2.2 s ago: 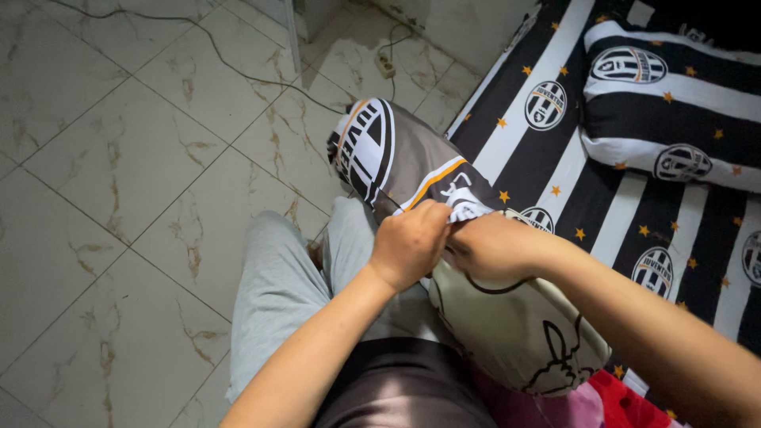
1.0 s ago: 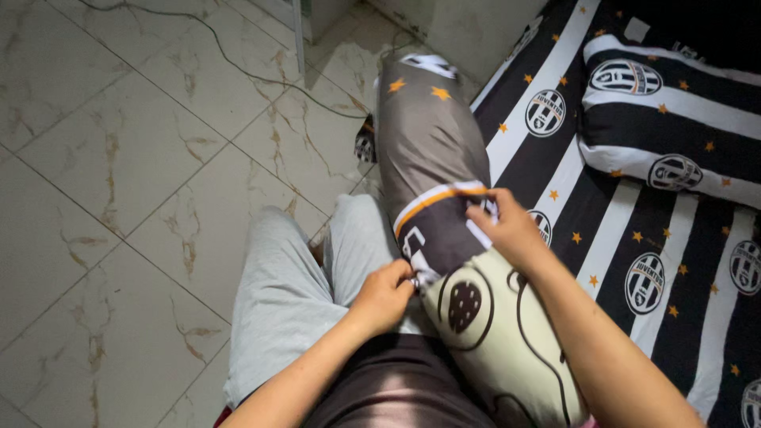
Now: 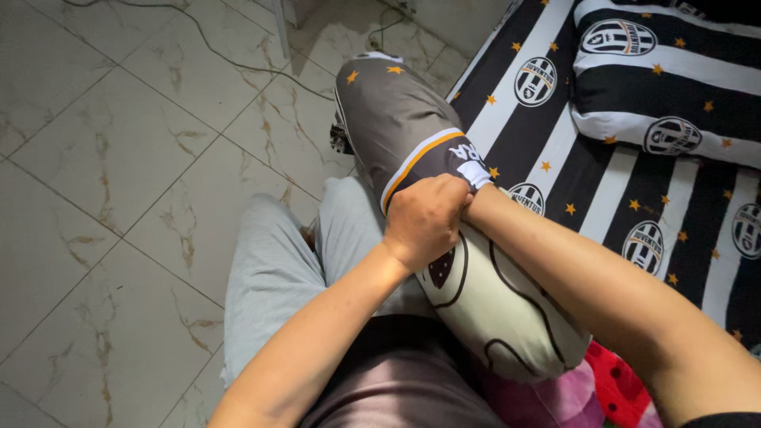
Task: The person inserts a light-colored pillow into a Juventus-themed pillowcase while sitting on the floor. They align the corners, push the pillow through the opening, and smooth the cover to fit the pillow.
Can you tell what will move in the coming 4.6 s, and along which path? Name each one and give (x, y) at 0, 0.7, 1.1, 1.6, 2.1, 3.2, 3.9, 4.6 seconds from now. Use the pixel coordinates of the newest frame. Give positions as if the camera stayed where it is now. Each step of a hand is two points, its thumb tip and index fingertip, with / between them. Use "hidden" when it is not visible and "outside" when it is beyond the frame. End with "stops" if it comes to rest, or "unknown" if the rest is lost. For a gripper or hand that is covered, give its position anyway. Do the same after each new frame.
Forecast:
cream cartoon-print bolster pillow: (499, 303) (480, 301) (495, 309) (496, 304) (495, 298) (518, 322) (518, 308) (496, 324)
gray Juventus bolster pillowcase: (402, 131) (392, 152) (395, 146) (397, 148) (395, 152) (425, 122) (411, 138) (416, 153)
left hand: (466, 198)/(460, 199) (442, 219)/(436, 221) (431, 203)/(428, 205) (457, 250)/(454, 248) (413, 222)/(411, 222) (414, 289)/(416, 282) (471, 218)/(466, 214) (423, 257)/(429, 238)
right hand: (424, 199)/(431, 200) (403, 190)/(409, 195) (439, 239)/(448, 235) (400, 210)/(408, 213) (477, 236)/(463, 224) (483, 218)/(486, 185) (516, 215)/(501, 209) (491, 228)/(507, 220)

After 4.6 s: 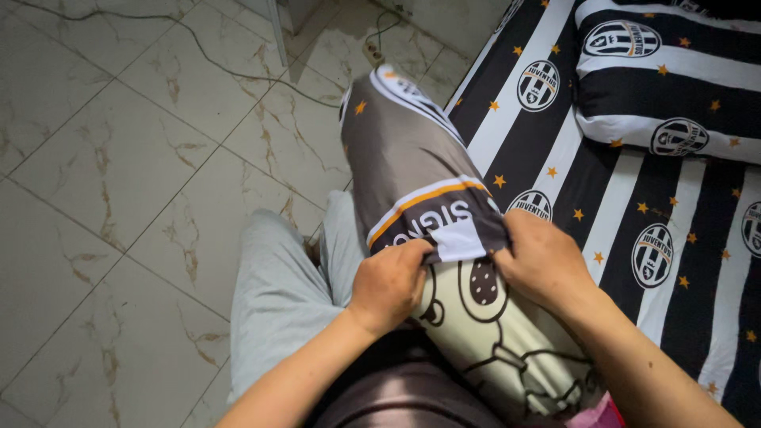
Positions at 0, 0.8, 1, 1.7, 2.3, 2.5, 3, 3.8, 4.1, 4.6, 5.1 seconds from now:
cream cartoon-print bolster pillow: (499, 331) (497, 302) (497, 296) (486, 292) (490, 300) (484, 306) (526, 326) (491, 312) (493, 300) (486, 290) (489, 277)
gray Juventus bolster pillowcase: (414, 160) (397, 144) (389, 148) (385, 151) (387, 162) (387, 169) (449, 137) (420, 124) (414, 125) (394, 140) (385, 138)
left hand: (423, 264)/(429, 246) (455, 199)/(455, 201) (448, 201)/(450, 196) (423, 212)/(419, 204) (384, 283)/(385, 271) (355, 303)/(357, 293) (438, 277)/(442, 233) (434, 220)/(430, 208) (444, 198)/(442, 193) (445, 209)/(442, 211) (415, 194)/(413, 190)
right hand: (491, 233)/(507, 225) (431, 212)/(434, 208) (427, 215)/(430, 209) (421, 236)/(417, 222) (470, 163)/(459, 174) (447, 176)/(433, 187) (519, 153)/(512, 137) (467, 239)/(462, 228) (443, 225)/(446, 215) (400, 183)/(403, 181) (446, 223)/(436, 217)

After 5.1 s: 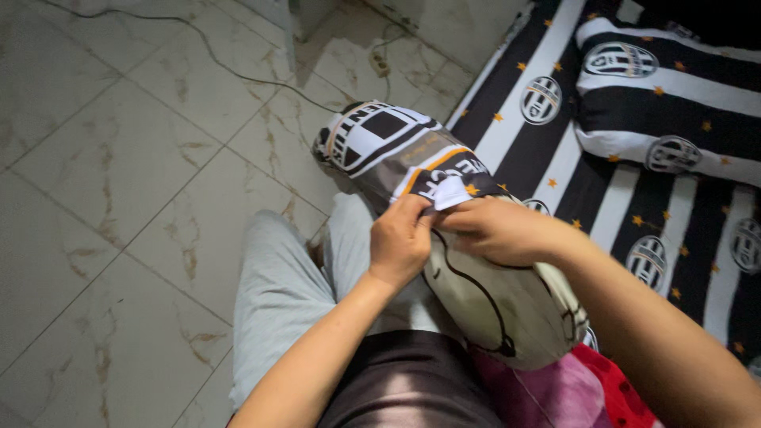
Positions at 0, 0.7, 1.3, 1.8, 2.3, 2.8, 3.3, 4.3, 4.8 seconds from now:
cream cartoon-print bolster pillow: (502, 297) (423, 273) (388, 285) (597, 243) (511, 313) (509, 327) (483, 306) (476, 300) (464, 314)
gray Juventus bolster pillowcase: (402, 155) (377, 151) (322, 172) (519, 4) (605, 127) (582, 117) (545, 127) (518, 100) (572, 132)
left hand: (430, 211)/(428, 207) (330, 232)/(331, 231) (337, 266)/(349, 249) (487, 168)/(500, 155) (475, 244)/(470, 215) (508, 253)/(515, 235) (452, 219)/(444, 226) (485, 270)/(458, 211) (490, 258)/(484, 239)
right hand: (459, 240)/(449, 234) (437, 202)/(431, 189) (363, 168)/(363, 173) (737, 56)/(722, 69) (554, 221)/(552, 226) (508, 209)/(511, 208) (549, 222)/(541, 198) (492, 202)/(488, 193) (479, 235)/(489, 239)

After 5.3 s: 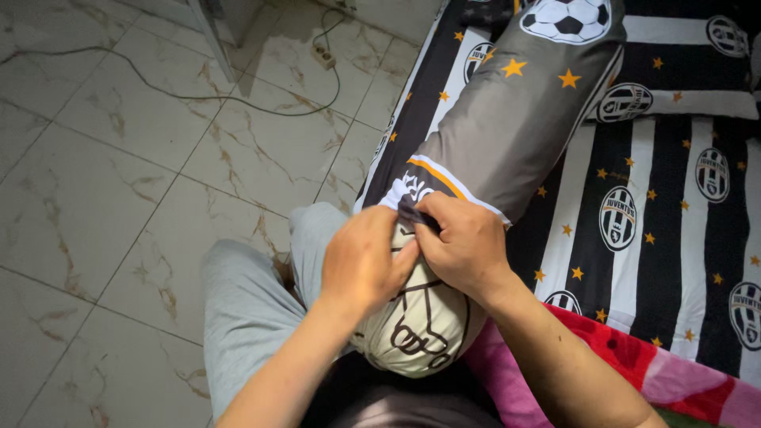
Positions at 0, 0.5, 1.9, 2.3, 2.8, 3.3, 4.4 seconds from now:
cream cartoon-print bolster pillow: (416, 309) (418, 294) (348, 226) (340, 229) (344, 236) (377, 254) (357, 218)
gray Juventus bolster pillowcase: (511, 125) (516, 117) (484, 80) (477, 85) (479, 80) (487, 103) (455, 84)
left hand: (416, 242)/(398, 216) (400, 225)/(398, 213) (434, 247)/(428, 194) (421, 229)/(415, 178) (433, 231)/(425, 200) (451, 209)/(450, 198) (413, 241)/(414, 189)
right hand: (418, 217)/(418, 210) (552, 127)/(563, 115) (451, 178)/(455, 174) (435, 183)/(442, 182) (429, 168)/(437, 175) (419, 199)/(427, 205) (461, 197)/(464, 196)

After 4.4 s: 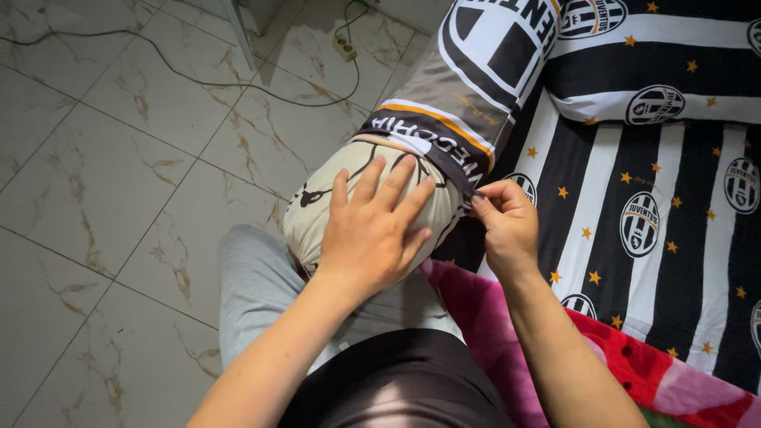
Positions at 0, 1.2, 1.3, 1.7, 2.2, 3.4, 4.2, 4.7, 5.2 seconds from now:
cream cartoon-print bolster pillow: (371, 208) (383, 241) (387, 246) (389, 247) (381, 239) (440, 243) (427, 225) (446, 229) (435, 209)
gray Juventus bolster pillowcase: (476, 77) (455, 85) (463, 84) (460, 92) (451, 89) (567, 83) (577, 84) (565, 100) (526, 75)
left hand: (427, 233)/(431, 181) (445, 220)/(438, 204) (449, 219)/(444, 211) (452, 195)/(448, 185) (371, 272)/(358, 218) (406, 230)/(403, 200) (492, 195)/(490, 185) (405, 212)/(380, 174) (404, 231)/(376, 184)
right hand: (475, 192)/(479, 191) (446, 176)/(454, 189) (443, 186)/(450, 200) (438, 181)/(442, 194) (445, 222)/(454, 208) (477, 201)/(486, 195) (460, 196)/(468, 203) (515, 237)/(525, 223) (502, 168)/(509, 167)

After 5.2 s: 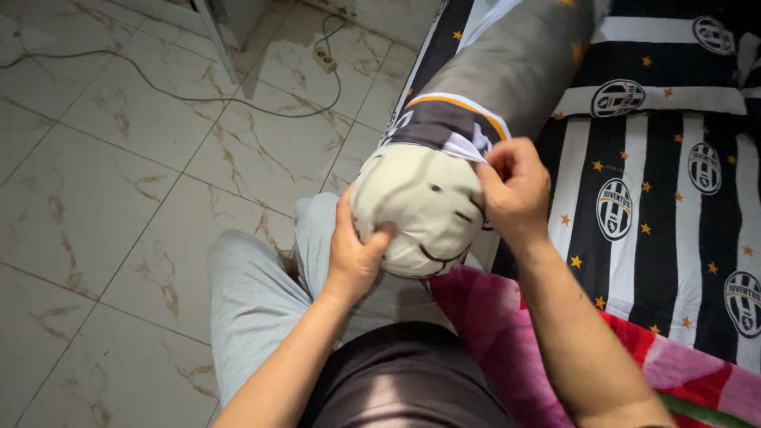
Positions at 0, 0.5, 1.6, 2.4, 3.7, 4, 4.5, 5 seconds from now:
cream cartoon-print bolster pillow: (419, 208) (420, 234) (401, 232) (392, 213) (389, 214) (384, 213) (391, 216) (390, 207)
gray Juventus bolster pillowcase: (499, 77) (474, 85) (469, 91) (462, 85) (459, 86) (457, 84) (466, 83) (458, 84)
left hand: (390, 231)/(361, 186) (447, 247)/(438, 199) (419, 200)/(408, 195) (434, 259)/(446, 230) (430, 262)/(442, 232) (430, 259)/(443, 230) (438, 265)/(454, 238) (426, 261)/(436, 207)
right hand: (481, 166)/(488, 166) (447, 165)/(456, 167) (438, 204)/(438, 192) (468, 198)/(484, 189) (453, 198)/(459, 191) (439, 187)/(446, 180) (452, 180)/(463, 179) (471, 199)/(477, 200)

